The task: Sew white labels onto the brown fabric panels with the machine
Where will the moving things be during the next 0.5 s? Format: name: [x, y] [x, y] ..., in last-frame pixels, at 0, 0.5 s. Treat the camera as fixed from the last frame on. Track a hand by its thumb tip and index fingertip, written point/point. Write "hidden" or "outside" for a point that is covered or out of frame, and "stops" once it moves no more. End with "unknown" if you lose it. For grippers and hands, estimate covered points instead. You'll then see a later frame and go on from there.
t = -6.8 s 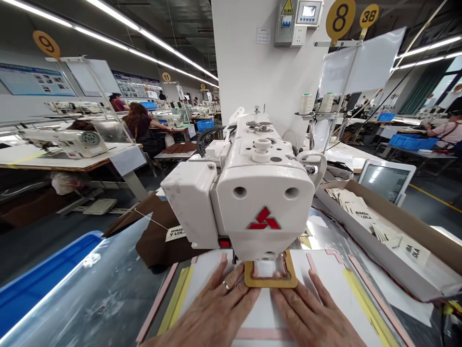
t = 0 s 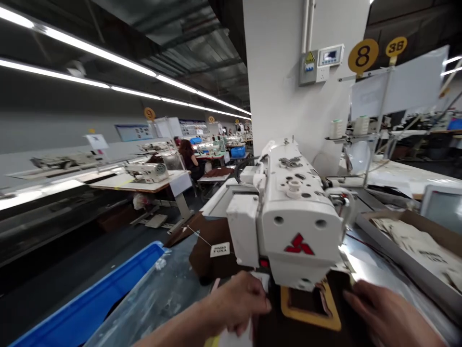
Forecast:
brown fabric panel: [303, 316] [316, 336]
left hand: [274, 308]/[260, 308] [279, 296]/[264, 305]
right hand: [342, 293]/[358, 313] [349, 279]/[355, 293]

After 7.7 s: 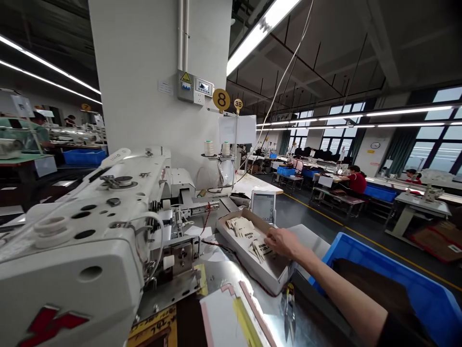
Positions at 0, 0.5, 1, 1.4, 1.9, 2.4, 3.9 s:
brown fabric panel: [184, 323] [184, 323] [184, 323] outside outside stops
white BIMBA Y LOLA label: hidden [252, 253] outside outside outside outside outside
right hand: [265, 244]/[268, 239] [253, 245]/[258, 259] outside outside outside outside outside

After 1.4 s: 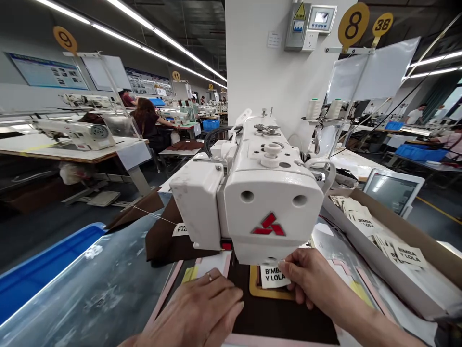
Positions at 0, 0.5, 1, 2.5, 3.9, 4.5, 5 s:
brown fabric panel: [278, 307] [257, 301] stops
white BIMBA Y LOLA label: [274, 276] [272, 275] [265, 276] [262, 276] [265, 278] [266, 274] [271, 276]
left hand: [238, 298]/[242, 311] [260, 325]/[269, 292] [253, 328]/[265, 288] [254, 342]/[268, 293] [268, 346]/[263, 308] [259, 339]/[266, 286] [260, 328]/[268, 289]
right hand: [279, 263]/[285, 276] [278, 263]/[283, 278] [273, 293]/[265, 287] [268, 295]/[260, 283] [265, 302]/[266, 286] [272, 308]/[265, 283] [282, 309]/[273, 283]

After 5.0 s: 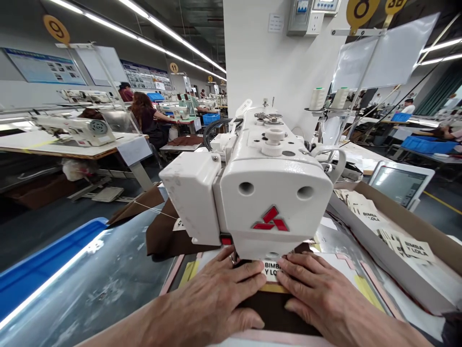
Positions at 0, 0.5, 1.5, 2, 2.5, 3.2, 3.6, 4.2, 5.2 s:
white BIMBA Y LOLA label: [272, 270] [267, 271] [266, 273] [265, 272] [265, 272] [265, 272] [267, 273] hidden [253, 267]
left hand: [261, 322]/[269, 284] [238, 318]/[257, 275] [238, 325]/[250, 287] [236, 324]/[248, 288] [235, 323]/[248, 287] [234, 321]/[248, 287] [233, 319]/[249, 288] [235, 289]/[250, 266] [193, 336]/[215, 296]
right hand: [284, 303]/[274, 277] [271, 310]/[261, 276] [271, 312]/[261, 278] [270, 309]/[263, 278] [269, 309]/[264, 277] [269, 310]/[260, 277] [270, 309]/[259, 280] [271, 278]/[265, 271] [325, 321]/[308, 297]

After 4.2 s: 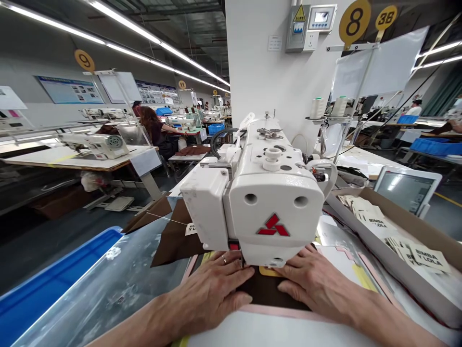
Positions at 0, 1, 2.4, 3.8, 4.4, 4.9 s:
left hand: [244, 294]/[258, 272] [205, 339]/[225, 300] [264, 332]/[272, 279] [255, 326]/[273, 280] [247, 325]/[268, 281] [249, 323]/[272, 278]
right hand: [278, 284]/[272, 276] [333, 328]/[315, 303] [340, 335]/[319, 320] [266, 328]/[264, 296] [269, 326]/[265, 300] [321, 330]/[307, 311]

